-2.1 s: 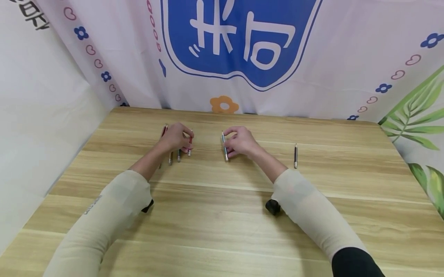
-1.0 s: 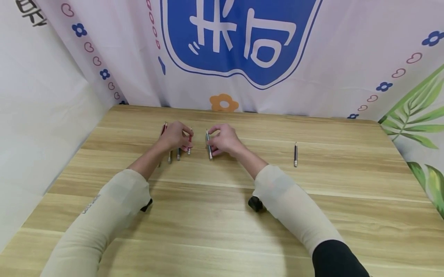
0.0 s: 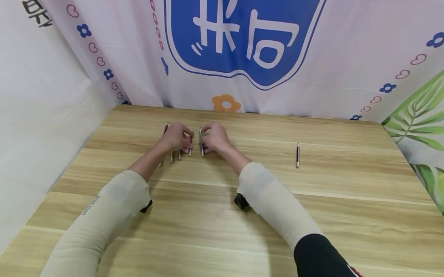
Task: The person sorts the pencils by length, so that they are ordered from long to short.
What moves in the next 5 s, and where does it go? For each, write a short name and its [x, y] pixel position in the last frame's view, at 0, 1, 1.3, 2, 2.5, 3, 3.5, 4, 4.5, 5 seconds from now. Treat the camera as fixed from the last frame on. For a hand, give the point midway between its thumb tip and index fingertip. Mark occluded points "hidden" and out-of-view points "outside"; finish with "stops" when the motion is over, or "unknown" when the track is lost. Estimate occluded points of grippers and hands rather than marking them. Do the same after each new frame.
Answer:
left hand: [187, 141] [187, 141] [188, 141] [188, 140] [188, 141] [191, 138] [196, 137] stops
right hand: [195, 137] [193, 137] [193, 137] [197, 136] [208, 138] [220, 141] [241, 142] [255, 143] [274, 141] [289, 141]

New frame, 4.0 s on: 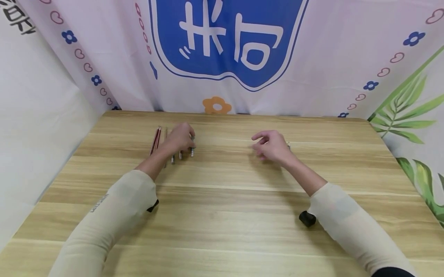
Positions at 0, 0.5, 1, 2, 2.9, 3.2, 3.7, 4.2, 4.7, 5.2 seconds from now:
short black pencil: [289, 147] [289, 147] [289, 147] [287, 153] [282, 149] [278, 149] [272, 148] [266, 147] [260, 147] [253, 147]
right hand: [246, 143] [264, 141] [279, 140] [281, 146] [274, 143] [271, 142] [265, 141] [258, 141] [251, 141] [245, 141]

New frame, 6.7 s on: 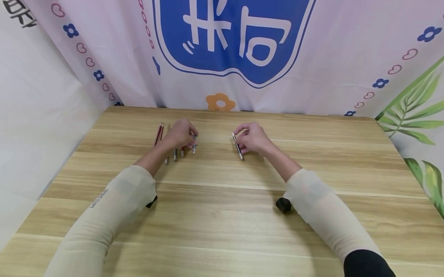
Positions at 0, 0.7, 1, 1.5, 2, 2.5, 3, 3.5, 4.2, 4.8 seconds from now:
short black pencil: [237, 145] [223, 145] [219, 145] [213, 143] [207, 143] stops
right hand: [228, 139] [214, 138] [210, 139] [205, 137] [199, 135] [197, 135] [198, 135] [198, 136] [198, 136] [204, 133]

